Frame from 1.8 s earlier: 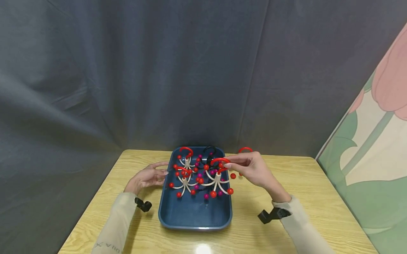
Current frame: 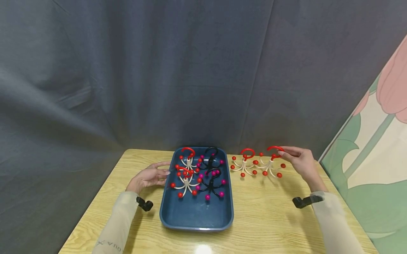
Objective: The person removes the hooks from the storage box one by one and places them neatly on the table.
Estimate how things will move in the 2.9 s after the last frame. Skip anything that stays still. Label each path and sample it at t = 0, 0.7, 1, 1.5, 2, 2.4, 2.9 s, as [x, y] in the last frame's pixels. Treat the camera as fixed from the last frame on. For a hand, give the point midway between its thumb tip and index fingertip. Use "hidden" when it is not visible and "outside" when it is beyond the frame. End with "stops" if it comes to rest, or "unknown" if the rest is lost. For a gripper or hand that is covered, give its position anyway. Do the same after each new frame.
right hand: [284, 151] [277, 152] [277, 152] [280, 152] [279, 152] [275, 148] [248, 156]

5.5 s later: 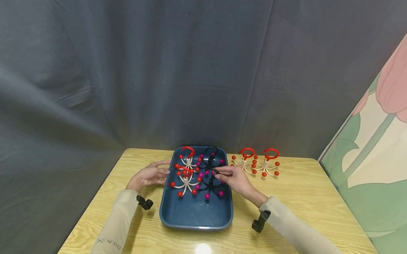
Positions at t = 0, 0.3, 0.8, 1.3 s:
black multi-prong hanger with magenta balls: [211, 182] [211, 182] [211, 180] [216, 174]
right hand: [219, 174] [219, 174] [220, 171] [227, 165]

